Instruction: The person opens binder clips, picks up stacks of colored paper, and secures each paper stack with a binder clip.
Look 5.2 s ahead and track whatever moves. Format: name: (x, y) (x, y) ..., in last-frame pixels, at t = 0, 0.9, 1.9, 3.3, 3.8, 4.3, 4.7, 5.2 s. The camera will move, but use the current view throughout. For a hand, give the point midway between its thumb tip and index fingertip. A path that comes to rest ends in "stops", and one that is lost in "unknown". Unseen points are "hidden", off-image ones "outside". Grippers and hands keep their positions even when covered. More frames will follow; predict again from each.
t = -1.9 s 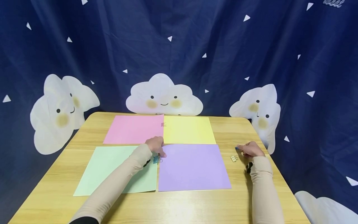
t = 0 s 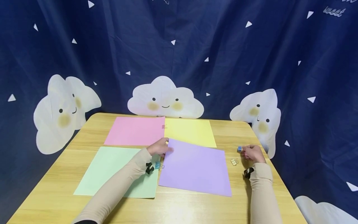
purple paper stack: (196, 167) (199, 167) (194, 170) (195, 167) (191, 162) (187, 154) (184, 148) (180, 141)
blue binder clip: (239, 149) (240, 149) (240, 149) (239, 150) (239, 148) (237, 145) (234, 141) (230, 136)
left hand: (171, 147) (173, 149) (170, 148) (167, 149) (164, 147) (159, 144) (154, 141) (149, 137)
right hand: (243, 149) (243, 150) (243, 150) (243, 150) (241, 150) (239, 146) (236, 142) (232, 136)

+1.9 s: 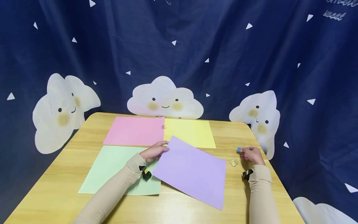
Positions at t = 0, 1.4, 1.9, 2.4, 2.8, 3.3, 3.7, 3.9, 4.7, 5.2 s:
purple paper stack: (194, 170) (195, 167) (191, 162) (187, 155) (184, 149) (180, 142) (176, 138) (175, 137) (173, 136) (171, 135)
blue binder clip: (239, 150) (239, 151) (239, 149) (236, 146) (234, 142) (230, 137) (227, 134) (224, 133) (217, 131) (216, 131)
left hand: (169, 148) (166, 150) (163, 147) (159, 144) (154, 141) (148, 137) (145, 134) (145, 134) (143, 133) (141, 132)
right hand: (243, 150) (243, 151) (241, 151) (238, 147) (236, 142) (232, 137) (230, 134) (227, 133) (221, 131) (219, 132)

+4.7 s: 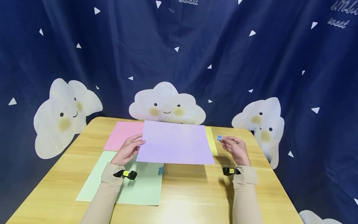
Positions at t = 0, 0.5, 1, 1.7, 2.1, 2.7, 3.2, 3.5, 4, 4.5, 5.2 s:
blue binder clip: (220, 138) (218, 138) (216, 139) (214, 140) (214, 140) (211, 140) (211, 139) (211, 140) (211, 140) (209, 141) (208, 143)
right hand: (223, 138) (222, 139) (220, 139) (218, 140) (217, 140) (215, 140) (215, 140) (215, 140) (215, 140) (213, 141) (212, 142)

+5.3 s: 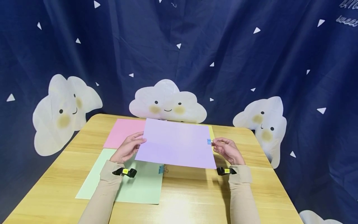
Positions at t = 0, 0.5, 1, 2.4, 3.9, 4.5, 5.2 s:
purple paper stack: (176, 143) (177, 143) (176, 143) (176, 143) (178, 145) (186, 149) (196, 154)
blue binder clip: (209, 142) (209, 142) (209, 141) (210, 141) (211, 141) (219, 144) (228, 149)
left hand: (144, 137) (144, 137) (144, 137) (143, 137) (146, 137) (153, 142) (158, 155)
right hand: (213, 141) (214, 141) (214, 141) (209, 140) (206, 143) (213, 145) (223, 150)

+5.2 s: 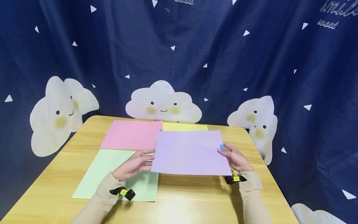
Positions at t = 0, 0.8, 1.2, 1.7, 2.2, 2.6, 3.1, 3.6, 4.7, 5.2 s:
purple paper stack: (191, 152) (195, 162) (198, 165) (200, 168) (195, 172) (193, 174) stops
blue binder clip: (222, 147) (225, 155) (227, 158) (229, 160) (224, 162) (222, 163) (221, 165) (222, 166) stops
left hand: (153, 154) (158, 168) (160, 172) (165, 179) (161, 183) (159, 185) (158, 186) (155, 186) (144, 149) (154, 141)
right hand: (217, 148) (220, 156) (221, 159) (223, 162) (218, 164) (216, 166) (220, 165) (222, 163) (238, 152) (241, 156)

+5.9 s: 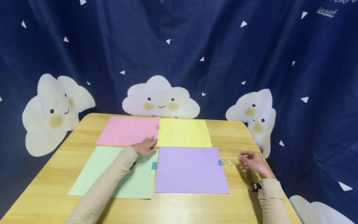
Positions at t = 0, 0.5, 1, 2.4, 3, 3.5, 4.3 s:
left hand: (155, 145) (151, 144) (151, 142) (165, 138) (163, 137) (162, 136) (159, 133)
right hand: (240, 157) (239, 158) (238, 157) (231, 162) (230, 163) (230, 164) (232, 162)

